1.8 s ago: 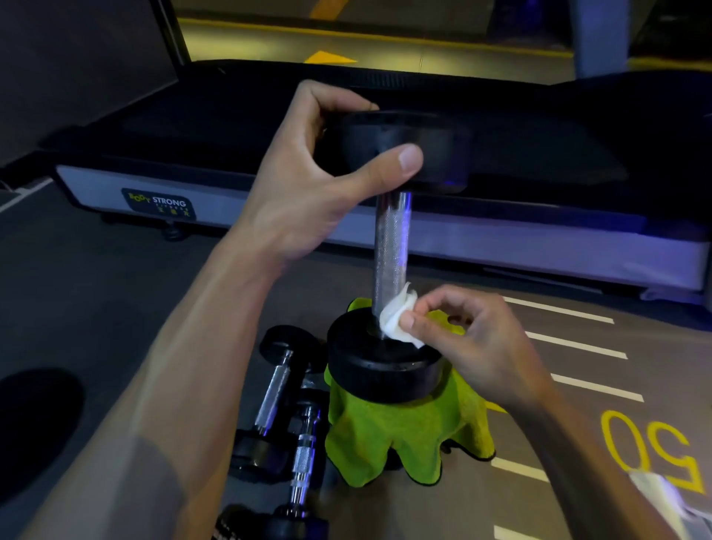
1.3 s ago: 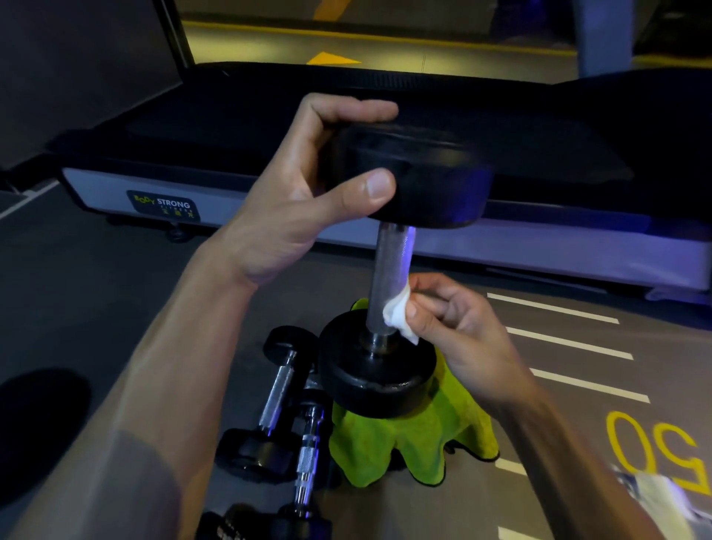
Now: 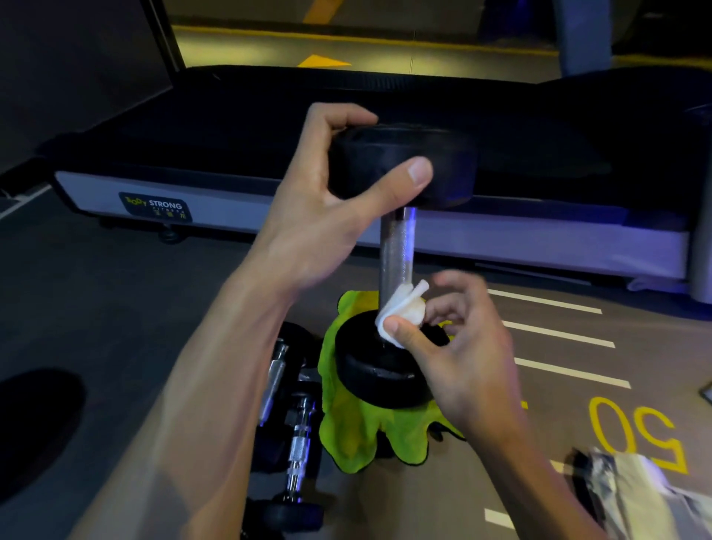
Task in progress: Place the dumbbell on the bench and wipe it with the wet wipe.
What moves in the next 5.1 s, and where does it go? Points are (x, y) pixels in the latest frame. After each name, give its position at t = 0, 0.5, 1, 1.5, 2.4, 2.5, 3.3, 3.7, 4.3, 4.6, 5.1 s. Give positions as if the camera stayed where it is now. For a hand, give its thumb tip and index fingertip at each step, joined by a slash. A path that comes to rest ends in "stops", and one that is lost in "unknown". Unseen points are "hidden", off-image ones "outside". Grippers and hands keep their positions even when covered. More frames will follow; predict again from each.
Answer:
black dumbbell with chrome handle: (397, 262) (404, 265) (404, 258) (401, 257) (403, 255) (401, 255) (385, 259) (370, 257) (397, 275) (394, 271) (402, 270)
white wet wipe: (402, 311) (403, 271) (391, 291) (395, 258) (401, 224) (402, 242) (401, 256) (379, 280) (399, 335) (397, 334) (407, 331)
left hand: (421, 167)/(377, 126) (434, 166)/(390, 123) (431, 159)/(388, 121) (421, 155)/(381, 119) (423, 153)/(385, 117) (423, 151)/(385, 116) (381, 157)/(359, 119) (345, 161)/(324, 126) (412, 188)/(381, 132) (402, 182)/(373, 131) (418, 179)/(386, 128)
right hand: (386, 319)/(427, 282) (397, 270)/(416, 283) (403, 307)/(377, 286) (396, 317)/(389, 261) (385, 292)/(393, 242) (393, 308)/(395, 259) (389, 297)/(399, 248) (381, 318)/(383, 273) (400, 334)/(389, 309) (394, 332)/(387, 314) (390, 325)/(379, 311)

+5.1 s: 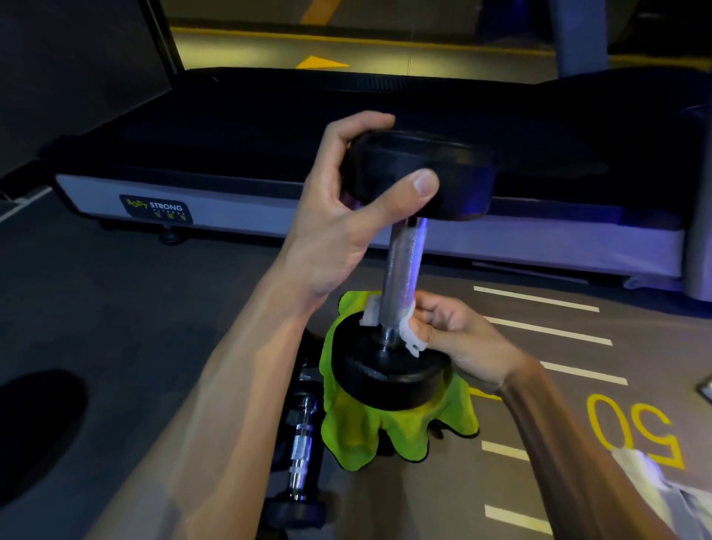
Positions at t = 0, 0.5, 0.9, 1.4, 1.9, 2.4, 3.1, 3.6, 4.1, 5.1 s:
black dumbbell with chrome handle: (403, 271) (405, 268) (394, 270) (404, 272) (398, 265) (389, 267) (414, 270) (416, 267) (414, 266) (422, 262)
white wet wipe: (407, 330) (403, 325) (399, 322) (402, 318) (403, 294) (396, 304) (419, 317) (418, 276) (424, 263) (429, 262)
left hand: (418, 182)/(386, 132) (442, 179)/(388, 130) (419, 178)/(362, 134) (458, 184)/(392, 130) (435, 173)/(374, 131) (425, 173)/(363, 133) (420, 170)/(406, 129) (430, 164)/(410, 125) (426, 159)/(407, 123) (454, 156)/(421, 121)
right hand: (391, 324)/(380, 311) (378, 320)/(402, 324) (391, 331)/(379, 310) (381, 317)/(388, 307) (371, 294)/(391, 296) (358, 296)/(379, 308) (380, 314)/(396, 308) (401, 285)/(409, 268) (430, 254)/(425, 236) (402, 260)/(423, 249)

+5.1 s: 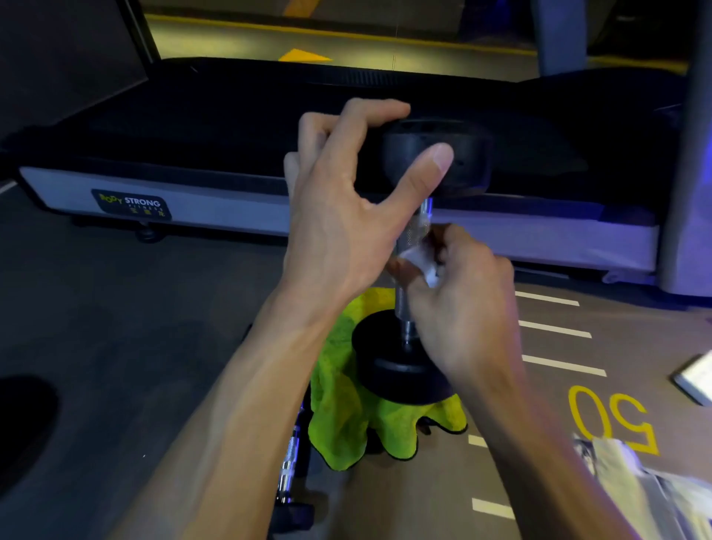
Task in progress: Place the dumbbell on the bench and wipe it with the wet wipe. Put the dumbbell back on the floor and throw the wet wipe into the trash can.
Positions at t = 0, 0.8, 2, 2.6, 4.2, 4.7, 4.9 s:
black dumbbell with chrome handle: (412, 258) (423, 264) (445, 261) (437, 261) (162, 367) (155, 422) (152, 442)
white wet wipe: (417, 258) (421, 260) (440, 245) (413, 244) (295, 411) (263, 464) (253, 465)
left hand: (444, 149)/(410, 112) (428, 152)/(406, 121) (430, 120)/(441, 124) (420, 123)/(429, 127) (173, 349)/(185, 369) unknown
right hand: (391, 257)/(411, 245) (397, 244)/(411, 268) (424, 255)/(421, 235) (451, 201)/(420, 232) (303, 424)/(283, 430) (271, 466)/(262, 450) (261, 464)/(253, 457)

